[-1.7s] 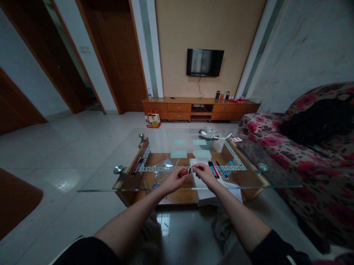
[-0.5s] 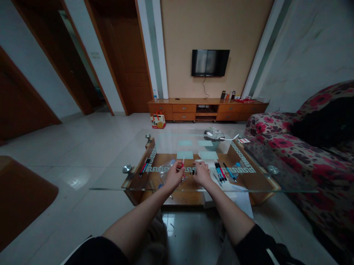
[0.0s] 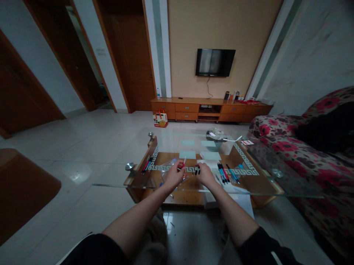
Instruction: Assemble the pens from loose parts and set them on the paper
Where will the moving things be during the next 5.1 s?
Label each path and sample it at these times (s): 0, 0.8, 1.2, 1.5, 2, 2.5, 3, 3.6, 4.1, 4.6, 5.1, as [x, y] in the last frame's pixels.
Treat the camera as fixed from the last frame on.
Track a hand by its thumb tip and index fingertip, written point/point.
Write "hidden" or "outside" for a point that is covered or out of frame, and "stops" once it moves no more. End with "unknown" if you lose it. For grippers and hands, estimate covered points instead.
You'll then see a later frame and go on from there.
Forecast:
red pen barrel with refill: [183, 167] [183, 168] [184, 168] [186, 168] [189, 174] [193, 176] [193, 176] [193, 177] [195, 179] [194, 179] [190, 177]
left hand: [185, 168]/[185, 165] [186, 169]/[186, 166] [187, 171]/[187, 167] [189, 171]/[189, 167] [193, 175]/[195, 172] [194, 178]/[199, 177] [194, 178]/[199, 177] [195, 180]/[200, 177] [195, 183]/[202, 178] [196, 184]/[203, 170] [194, 177]/[195, 164]

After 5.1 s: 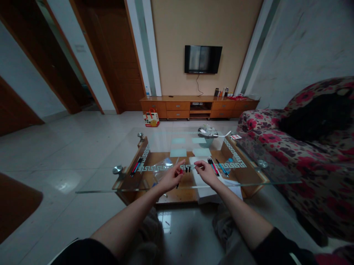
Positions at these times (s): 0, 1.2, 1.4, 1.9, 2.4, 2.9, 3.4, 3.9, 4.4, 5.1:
left hand: [183, 175]/[184, 161] [183, 176]/[186, 164] [183, 178]/[189, 167] [183, 180]/[190, 169] [183, 180]/[189, 170] [185, 180]/[189, 170] stops
right hand: [196, 167]/[195, 164] [196, 169]/[192, 164] [198, 164]/[198, 161] [197, 162]/[198, 161] [197, 164]/[197, 162] [194, 167]/[194, 164] [191, 171]/[191, 168] stops

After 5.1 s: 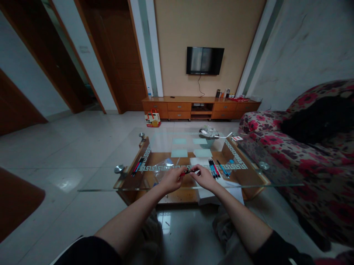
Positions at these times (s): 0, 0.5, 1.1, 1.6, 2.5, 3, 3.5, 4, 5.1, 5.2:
right hand: [192, 173]/[192, 171] [192, 172]/[193, 176] [191, 174]/[192, 173] [191, 174]/[191, 174] [191, 173]/[192, 176] stops

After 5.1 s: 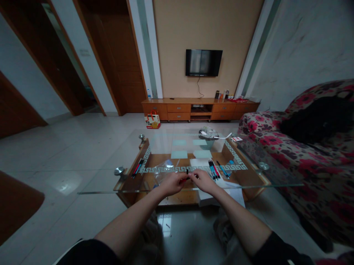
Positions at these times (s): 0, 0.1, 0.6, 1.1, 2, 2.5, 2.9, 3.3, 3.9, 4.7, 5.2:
red pen barrel with refill: [185, 177] [185, 177] [185, 178] [185, 178] [185, 178] [185, 178] [185, 178] [185, 178] [185, 178] [188, 173] [192, 172]
left hand: [184, 182]/[189, 179] [184, 182]/[190, 179] [184, 183]/[189, 180] [184, 183]/[189, 179] [183, 183]/[189, 180] [183, 183]/[189, 180] [183, 183]/[189, 180] [183, 183]/[189, 180] [183, 183]/[188, 181] [186, 178]/[186, 178] [191, 178]/[191, 175]
right hand: [190, 174]/[191, 180] [190, 174]/[191, 180] [190, 175]/[192, 180] [190, 175]/[191, 180] [190, 176]/[191, 181] [190, 176]/[191, 181] [189, 176]/[191, 182] [189, 176]/[192, 182] [189, 176]/[191, 181] [194, 165]/[194, 170] [198, 165]/[196, 165]

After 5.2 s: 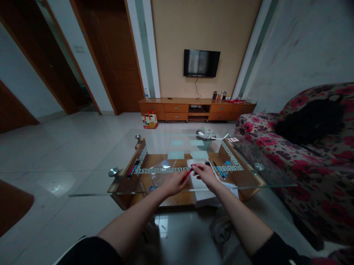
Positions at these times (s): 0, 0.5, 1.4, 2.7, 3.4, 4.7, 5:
red pen barrel with refill: [189, 173] [175, 165] [182, 170] [178, 171] [173, 172] [180, 174] [181, 174]
black pen grip tip: [192, 169] [178, 159] [186, 166] [182, 169] hidden hidden hidden
black pen cap: [184, 173] [184, 173] [192, 161] [184, 169] hidden hidden [184, 172]
left hand: [187, 180]/[188, 176] [175, 171]/[174, 169] [180, 176]/[180, 176] [178, 175]/[182, 171] [176, 172]/[177, 171] [183, 175]/[184, 175] [183, 175]/[185, 175]
right hand: [195, 166]/[193, 166] [188, 170]/[188, 167] [196, 159]/[196, 159] [187, 168]/[187, 165] [185, 175]/[183, 171] [189, 172]/[187, 171] [187, 174]/[185, 172]

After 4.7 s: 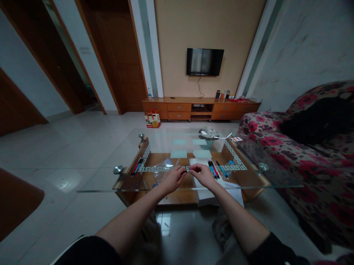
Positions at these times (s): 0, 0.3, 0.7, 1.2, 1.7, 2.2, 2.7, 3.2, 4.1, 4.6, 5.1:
red pen barrel with refill: [183, 172] [184, 172] [183, 173] [184, 174] [184, 173] [184, 173] [188, 170] [187, 171] [192, 174] [220, 158] [223, 167]
black pen cap: hidden [187, 171] [186, 172] [187, 174] [187, 172] [187, 173] [195, 167] [192, 168] [196, 163] [218, 154] [221, 162]
left hand: [186, 174]/[187, 174] [186, 174]/[187, 174] [184, 176]/[187, 174] [184, 178]/[188, 176] [184, 176]/[187, 175] [184, 177]/[189, 175] [187, 174]/[189, 174] [186, 175]/[187, 174] [193, 193]/[189, 184] [184, 181]/[184, 170] [152, 163]/[150, 160]
right hand: [191, 171]/[190, 169] [190, 173]/[188, 171] [189, 173]/[188, 172] [189, 170]/[191, 181] [190, 170]/[190, 177] [190, 169]/[191, 180] [199, 161]/[197, 172] [195, 165]/[193, 169] [194, 164]/[192, 168] [215, 158]/[216, 156] [224, 164]/[224, 165]

